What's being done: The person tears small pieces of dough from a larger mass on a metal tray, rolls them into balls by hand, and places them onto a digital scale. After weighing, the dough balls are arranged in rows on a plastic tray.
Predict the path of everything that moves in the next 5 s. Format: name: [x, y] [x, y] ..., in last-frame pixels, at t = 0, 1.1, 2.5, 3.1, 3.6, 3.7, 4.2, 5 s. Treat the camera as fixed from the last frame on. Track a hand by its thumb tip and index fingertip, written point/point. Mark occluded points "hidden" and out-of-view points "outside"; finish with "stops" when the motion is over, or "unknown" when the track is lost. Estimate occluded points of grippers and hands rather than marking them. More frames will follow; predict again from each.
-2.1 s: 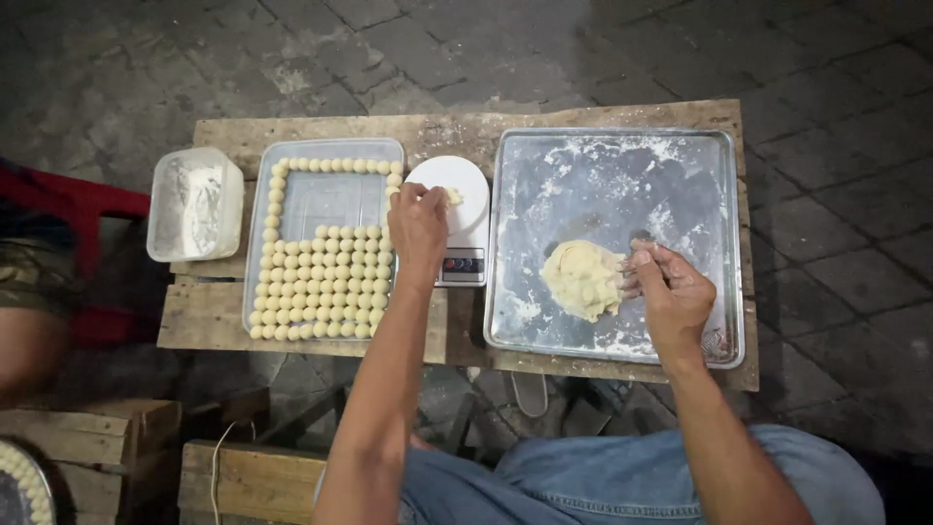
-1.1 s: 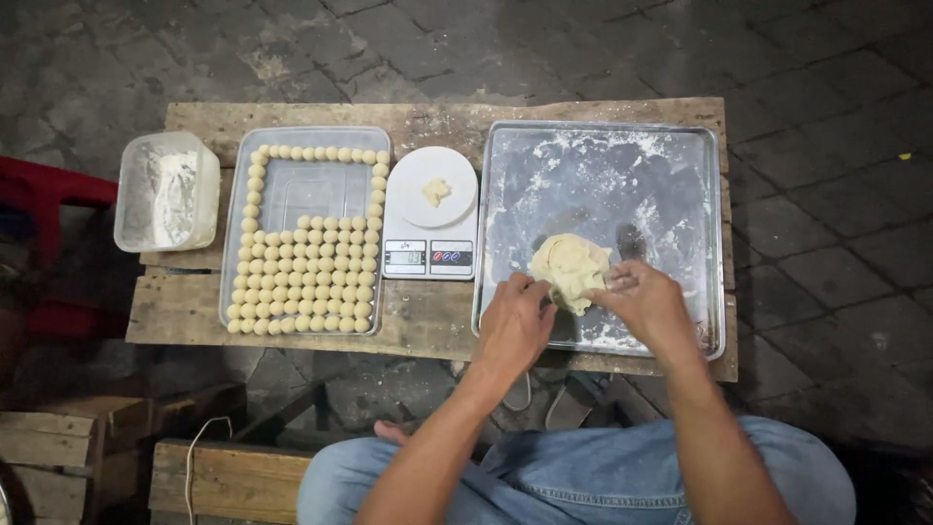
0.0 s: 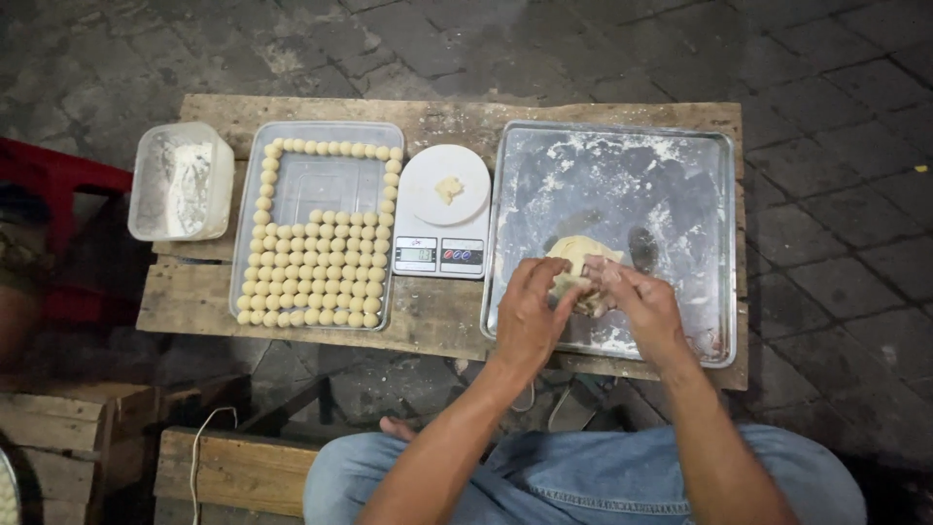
small dough piece: [449, 188] [468, 183] [557, 262] [560, 274] [573, 263] [571, 262] [551, 259] [560, 268]
left hand: [584, 286]/[566, 264] [467, 192]/[450, 173] [555, 267]/[544, 248] [555, 269]/[556, 253] [575, 272]/[570, 264] [565, 271]/[570, 261] [545, 264]/[555, 259] [553, 265]/[552, 264]
right hand: [606, 272]/[594, 260] [597, 275]/[600, 253] [571, 277]/[587, 257] [571, 286]/[581, 276] [580, 273]/[585, 252] [576, 276]/[584, 253] [556, 284]/[556, 266] [566, 287]/[573, 244]

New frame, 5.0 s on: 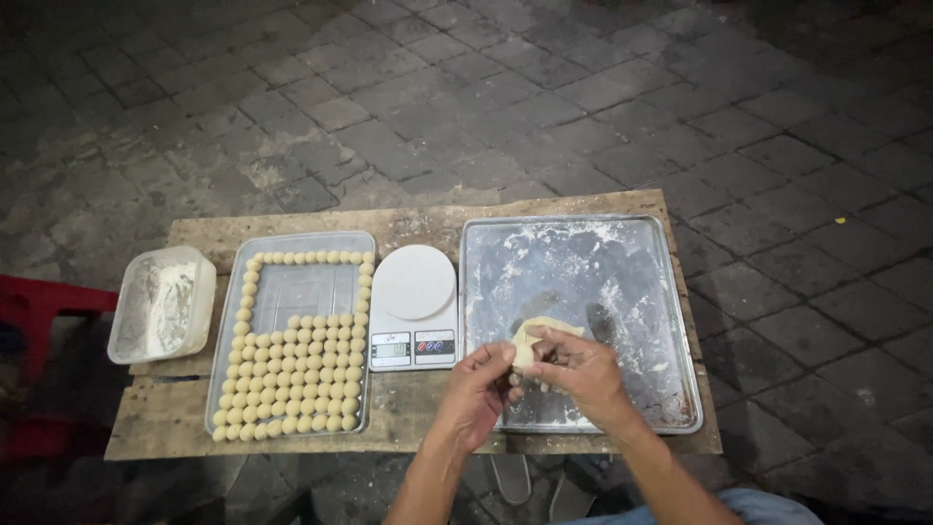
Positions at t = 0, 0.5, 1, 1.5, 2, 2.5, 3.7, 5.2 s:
left hand: [515, 352]/[515, 351] [533, 357]/[534, 343] [516, 353]/[532, 352] [511, 351]/[513, 345] [524, 357]/[538, 347] [518, 350]/[536, 359] [531, 358]/[546, 358] [522, 352]/[524, 357]
right hand: [531, 372]/[533, 329] [535, 354]/[537, 348] [533, 358]/[533, 339] [530, 364]/[533, 350] [533, 358]/[542, 345] [521, 367]/[526, 360] [538, 353]/[548, 340] [528, 371]/[535, 353]

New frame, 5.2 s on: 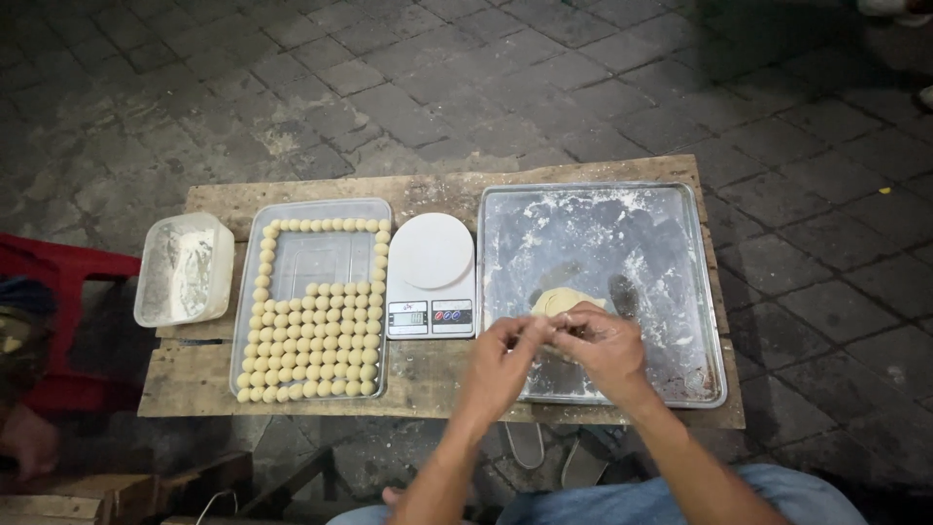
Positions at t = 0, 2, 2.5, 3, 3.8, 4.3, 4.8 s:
small dough piece: [547, 325] hidden hidden hidden [459, 327] [288, 276] [290, 281]
left hand: [540, 323]/[542, 328] [471, 432]/[482, 356] [527, 342]/[558, 343] [516, 348]/[549, 340] [478, 330]/[471, 311] [299, 280]/[289, 262] [288, 283]/[292, 268]
right hand: [545, 342]/[553, 324] [497, 390]/[498, 307] [494, 371]/[511, 311] [495, 402]/[484, 343] [633, 362]/[646, 334] [630, 336]/[633, 313] [625, 338]/[629, 322]

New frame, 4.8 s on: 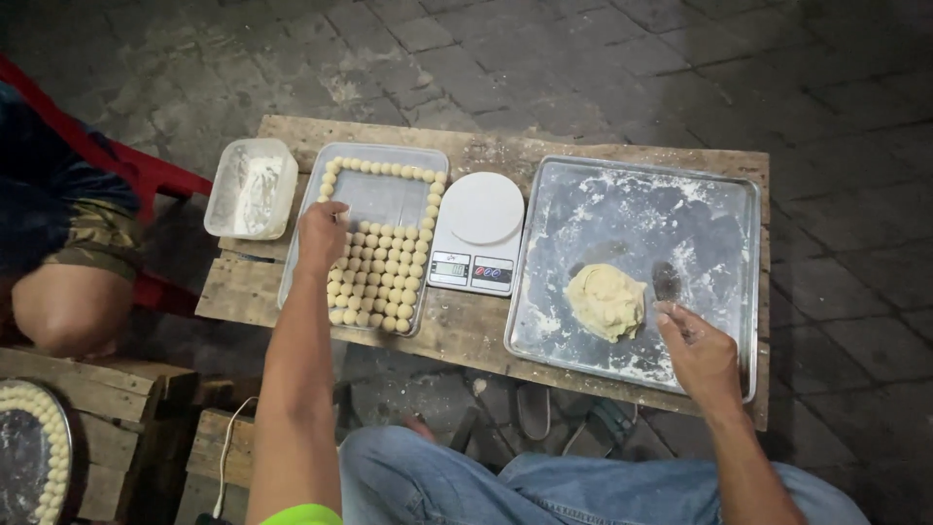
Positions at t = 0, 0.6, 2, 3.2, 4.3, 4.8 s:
large pale yellow dough mass: [605, 300] [605, 300] [595, 261] [625, 268] [643, 289] [648, 257]
left hand: [339, 220]/[345, 207] [337, 231]/[349, 216] [588, 427]/[601, 363] [599, 373]/[599, 362] stops
right hand: [660, 321]/[667, 308] [660, 319]/[664, 310] [586, 270]/[598, 244] [602, 300]/[620, 254] [619, 320]/[641, 290] [650, 250]/[664, 231]

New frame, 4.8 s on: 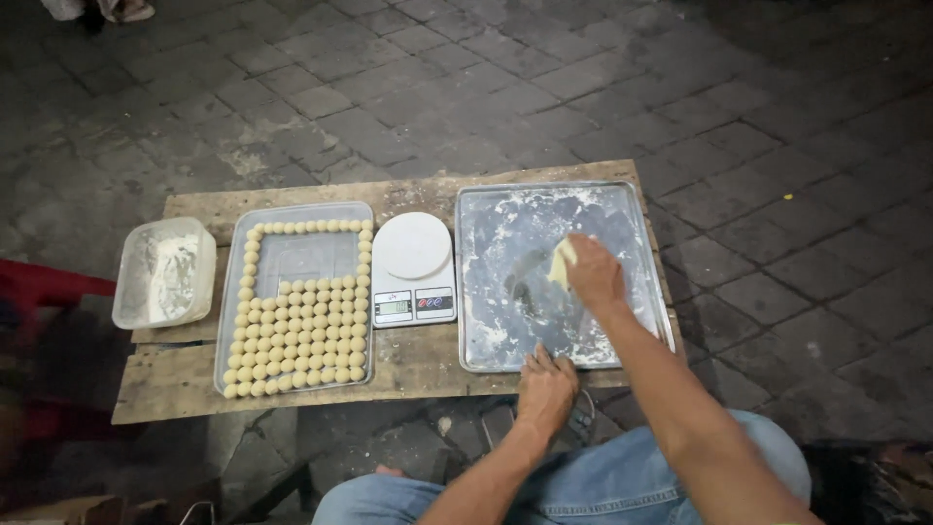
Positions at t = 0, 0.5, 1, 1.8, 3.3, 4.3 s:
large pale yellow dough mass: [566, 262] [570, 289] [566, 320] [562, 280] [547, 273] [555, 273]
right hand: [564, 254]/[572, 236] [565, 307]/[564, 278] [545, 346]/[569, 300] [535, 229]/[552, 215] [505, 281]/[528, 245] [523, 295]/[529, 260]

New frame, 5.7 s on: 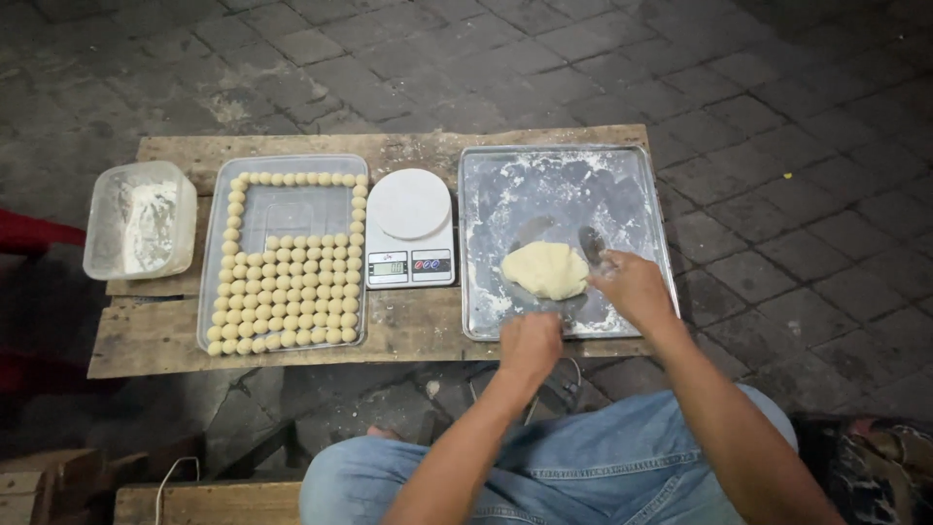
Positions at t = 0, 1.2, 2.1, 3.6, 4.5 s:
large pale yellow dough mass: [545, 270] [542, 265] [568, 259] [553, 260] [567, 259]
small dough piece: hidden hidden [571, 253] [440, 196] [440, 196]
left hand: [551, 329]/[549, 333] [567, 294]/[580, 263] [571, 265]/[558, 243] [580, 299]/[578, 271] [579, 252]/[569, 245]
right hand: [588, 279]/[598, 256] [579, 286]/[582, 269] [593, 242]/[583, 227] [588, 264]/[589, 258] [581, 255]/[581, 243]

